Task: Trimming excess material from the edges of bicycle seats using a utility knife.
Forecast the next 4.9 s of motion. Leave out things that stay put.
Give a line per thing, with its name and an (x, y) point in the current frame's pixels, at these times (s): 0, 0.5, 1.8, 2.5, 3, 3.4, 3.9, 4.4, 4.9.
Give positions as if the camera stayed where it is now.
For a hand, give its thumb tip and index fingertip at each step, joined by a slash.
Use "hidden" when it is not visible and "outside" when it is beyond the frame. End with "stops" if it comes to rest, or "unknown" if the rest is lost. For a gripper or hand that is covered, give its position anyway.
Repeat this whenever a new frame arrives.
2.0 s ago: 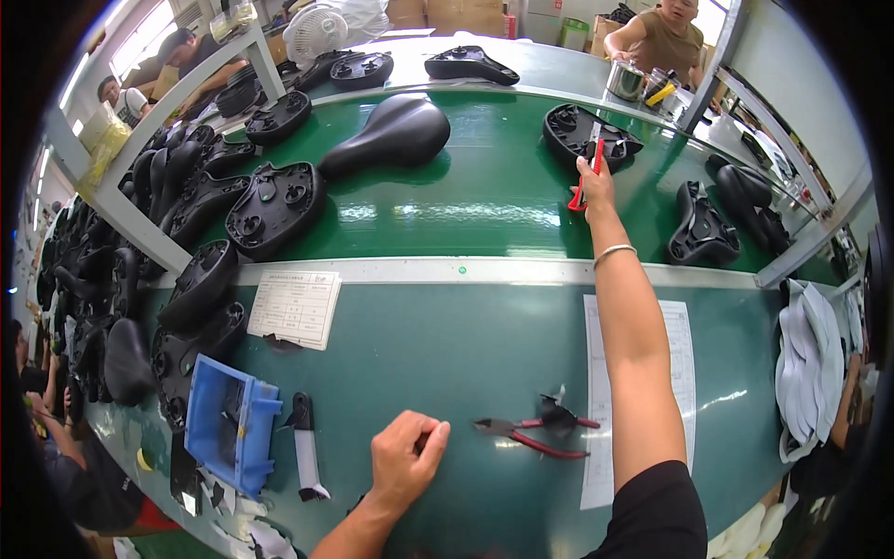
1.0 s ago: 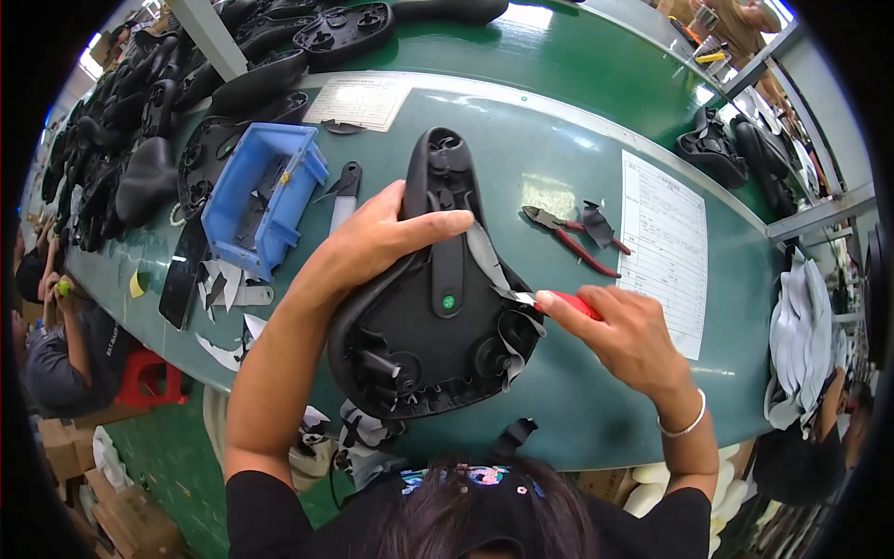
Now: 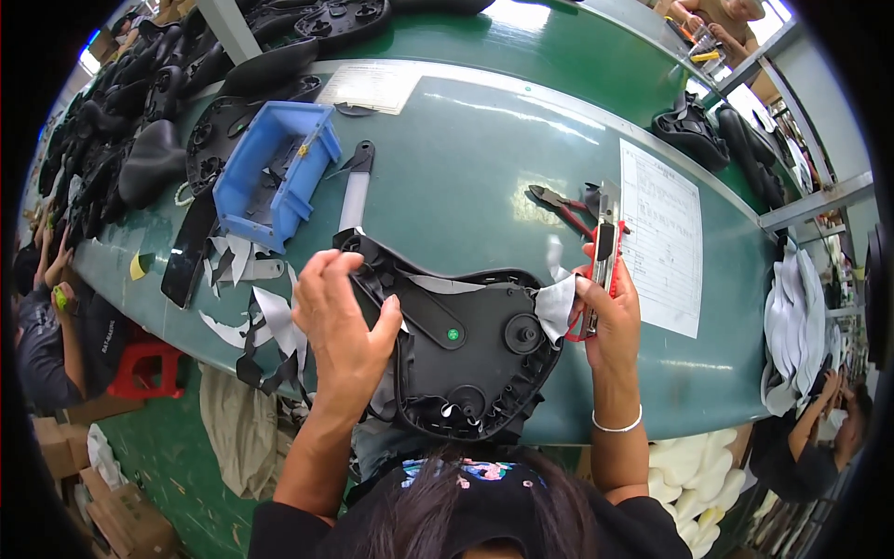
red utility knife: (605, 259) (611, 316) (569, 284) (573, 318) (562, 381) (622, 353) (643, 113) (592, 172) (601, 303)
black bicycle seat: (454, 338) (474, 355) (476, 327) (481, 359) (462, 371) (429, 373) outside outside hidden
black bicycle seat: (689, 133) (689, 133) (689, 133) (689, 133) (689, 133) (689, 133) (689, 133) (523, 158) (463, 249)
black and grey trim strip: hidden (532, 323) (425, 238) (487, 269) (323, 167) (410, 305) (459, 375) stops
left hand: (387, 302)/(349, 259) (511, 319)/(481, 319) (394, 186)/(448, 196) (489, 267)/(474, 250) (340, 80)/(360, 100) (446, 299)/(436, 277) (469, 224)/(477, 234) (389, 170)/(385, 140) (493, 330)/(494, 315)
right hand: (578, 282)/(586, 246) (605, 335)/(622, 280) (596, 309)/(568, 270) (604, 341)/(579, 294) (565, 418)/(566, 367) (599, 371)/(615, 341) (628, 106)/(633, 108) (573, 200)/(571, 191) (587, 327)/(595, 293)

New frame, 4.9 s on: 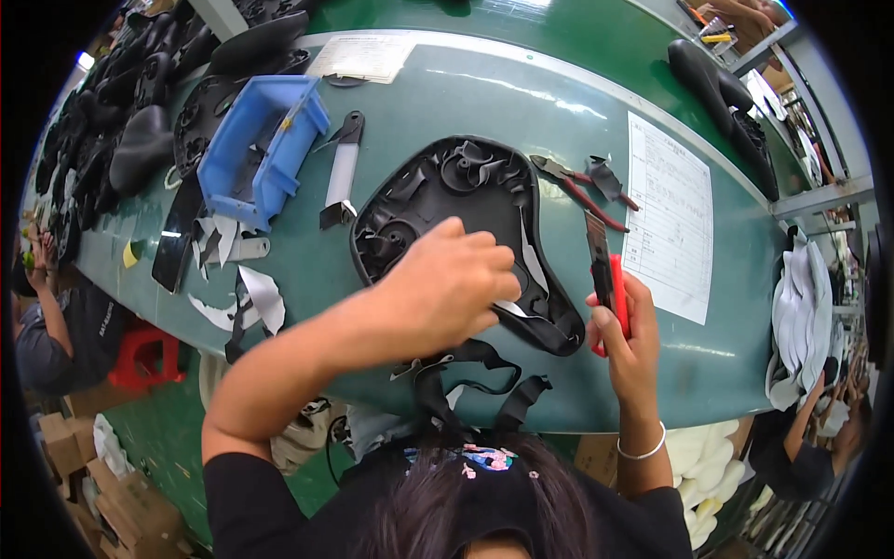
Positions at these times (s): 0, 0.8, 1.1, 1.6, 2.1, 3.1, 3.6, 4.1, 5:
red utility knife: (609, 286) (596, 345) (542, 318) (589, 293) (580, 276) (499, 248) (523, 259) (567, 336) (540, 330)
black bicycle seat: (461, 224) (456, 239) (445, 238) (470, 318) (438, 276) (406, 305) (433, 334) (452, 323) (444, 298)
black and white trim strip: hidden hidden hidden hidden hidden hidden hidden (423, 250) (392, 143)
left hand: (491, 312)/(493, 295) (513, 253)/(508, 227) (448, 303)/(444, 292) (414, 234)/(382, 216) (449, 196)/(444, 190) (348, 267)/(335, 254) (505, 284)/(490, 270) (369, 197)/(394, 214) (383, 103)/(430, 166)
right hand: (593, 312)/(603, 275) (624, 364)/(595, 326) (539, 341)/(535, 301) (577, 311)/(584, 283) (596, 296)/(552, 262) (485, 275)/(501, 199) (509, 290)/(524, 228) (580, 366)/(570, 316) (553, 366)/(559, 309)

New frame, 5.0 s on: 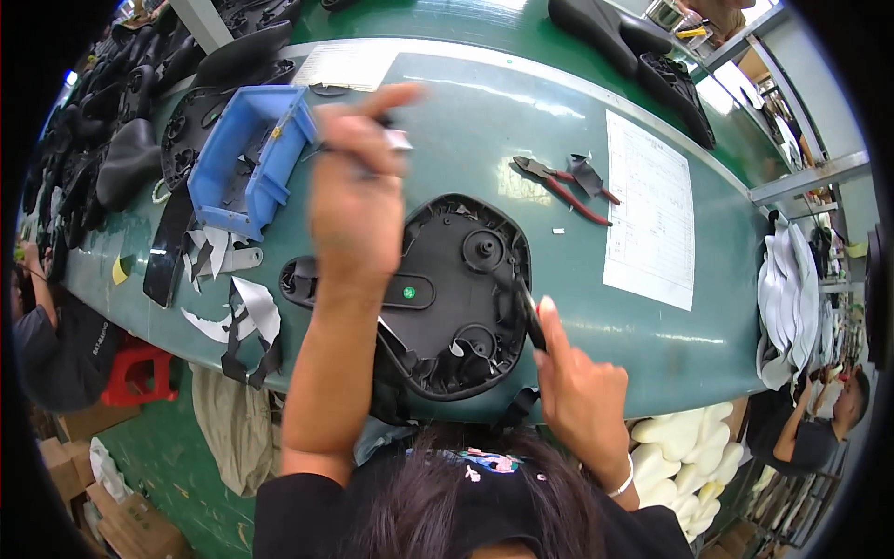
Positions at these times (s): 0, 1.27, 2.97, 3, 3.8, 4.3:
red utility knife: (532, 321) (572, 327) (550, 17) (542, 15) outside (606, 22)
black bicycle seat: (436, 296) (464, 347) outside stops
black bicycle seat: (603, 25) (603, 25) outside outside (473, 102) (478, 83)
black bicycle seat: hidden hidden outside outside outside (618, 87)
black bicycle seat: (675, 92) (675, 92) (675, 92) (675, 92) (675, 92) outside
black and white trim strip: (384, 144) (420, 283) (601, 312) stops
left hand: (377, 104)/(423, 165) (383, 244)/(383, 221) (435, 165)/(424, 174) (429, 166)/(418, 171) (414, 121)/(419, 123) (426, 111)/(435, 116)
right hand: (547, 356)/(550, 300) (603, 354)/(577, 306) (536, 16)/(538, 14) (524, 15)/(524, 13) outside (592, 10)/(591, 20)

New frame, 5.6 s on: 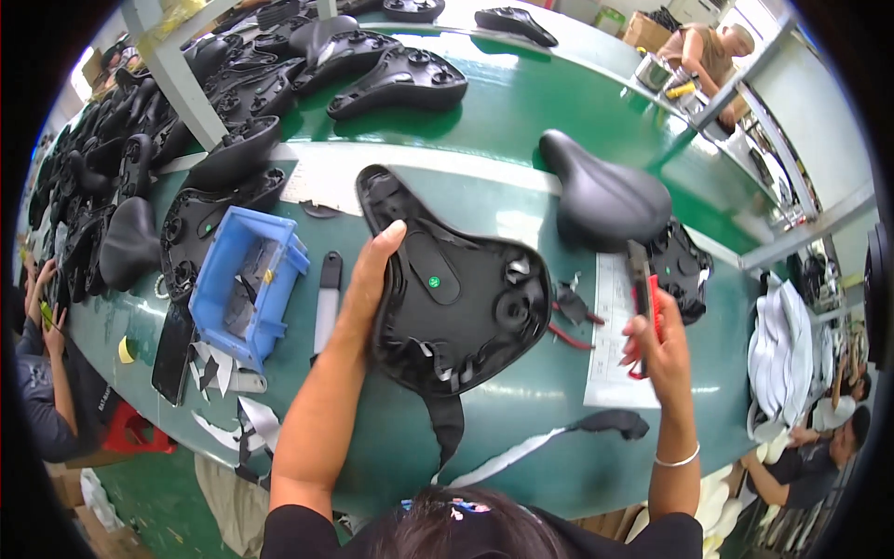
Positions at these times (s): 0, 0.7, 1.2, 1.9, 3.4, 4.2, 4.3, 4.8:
red utility knife: (645, 307) (517, 441) (570, 349) (519, 417) (503, 372) (517, 438) (528, 395) (528, 459)
black bicycle seat: (450, 293) (422, 398) (397, 449) (428, 448) (434, 445) (411, 412) (426, 415) (427, 490)
black and white trim strip: hidden hidden (515, 388) (467, 376) hidden (406, 378) (387, 373) (374, 428)
left hand: (400, 222)/(430, 223) (390, 334)/(386, 320) (328, 425)/(295, 396) (462, 377)/(467, 386) (450, 391)/(421, 370) (362, 332)/(362, 327) (354, 348)/(368, 336) (391, 444)/(358, 395)
right hand: (637, 320)/(641, 289) (519, 469)/(522, 427) (544, 373)/(568, 321) (535, 438)/(521, 404) (495, 399)/(499, 359) (540, 462)/(519, 425) (555, 414)/(529, 378) (557, 479)/(531, 450)

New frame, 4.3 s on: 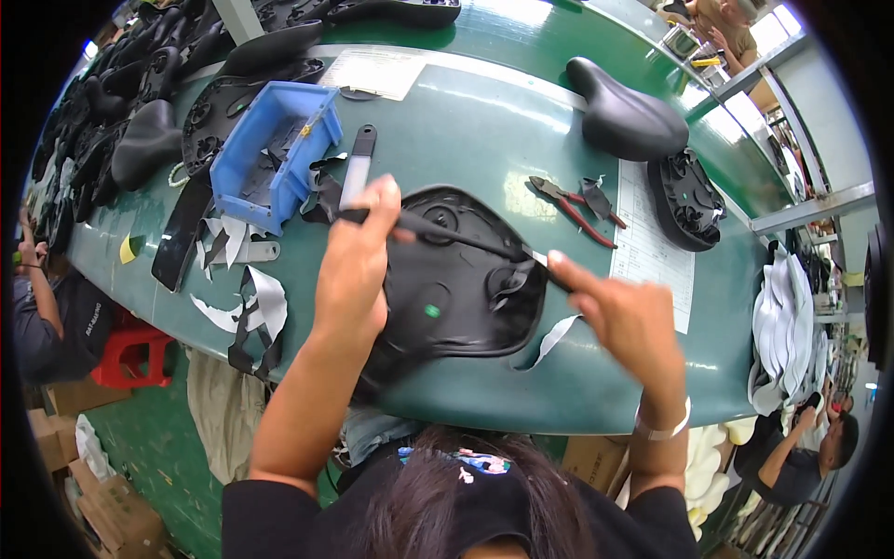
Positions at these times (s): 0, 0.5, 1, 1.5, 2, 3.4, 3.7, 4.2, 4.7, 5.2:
red utility knife: (556, 274) (554, 342) (561, 395) (662, 166) (466, 377) (568, 235) (576, 291) (534, 359) (531, 318) (566, 287)
black bicycle seat: (450, 286) (450, 360) (466, 367) (477, 43) (477, 43) hidden hidden hidden hidden hidden
black bicycle seat: (629, 116) (629, 116) (629, 116) (629, 116) (436, 251) (437, 328) (436, 340) (443, 344) (423, 288) (479, 348)
black and white trim strip: (419, 225) (401, 275) (295, 240) (445, 243) hidden hidden hidden hidden hidden hidden
curved white and black trim strip: hidden hidden hidden hidden hidden (527, 277) (476, 301) (390, 275) (392, 180) (176, 369)
left hand: (392, 189)/(402, 190) (418, 293)/(388, 238) (280, 135)/(314, 173) (479, 267)/(462, 246) (399, 163)/(426, 187) (390, 290)/(350, 238) (478, 313)/(455, 316) (396, 243)/(421, 250) (376, 139)/(410, 160) (74, 325)/(131, 394)
right hand: (581, 299)/(558, 253) (582, 371)/(559, 329) (562, 424)/(573, 377) (650, 163)/(657, 147) (503, 361)/(480, 345) (544, 272)/(553, 224) (570, 313)/(587, 255) (541, 393)/(550, 340) (549, 346)/(544, 300) (597, 311)/(565, 276)

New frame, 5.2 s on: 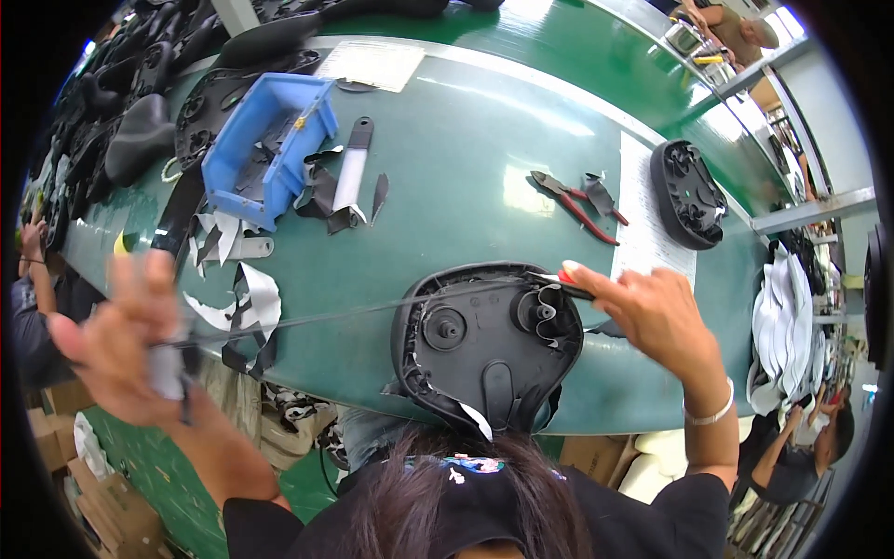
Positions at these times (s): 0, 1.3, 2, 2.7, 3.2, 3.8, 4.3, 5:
red utility knife: (573, 284) (561, 417) (638, 329) (439, 331) (419, 305) (424, 286) (408, 272) (399, 291)
black bicycle seat: (486, 347) (509, 352) (499, 21) stops
curved white and black trim strip: (170, 366) (235, 106) (476, 177) stops
right hand: (603, 309)/(572, 272) (552, 441)/(578, 392) (637, 335)/(638, 309) (430, 275)/(410, 283) (429, 297)/(418, 315) (452, 296)/(431, 304) (451, 304)/(442, 318) (283, 62)/(273, 49)

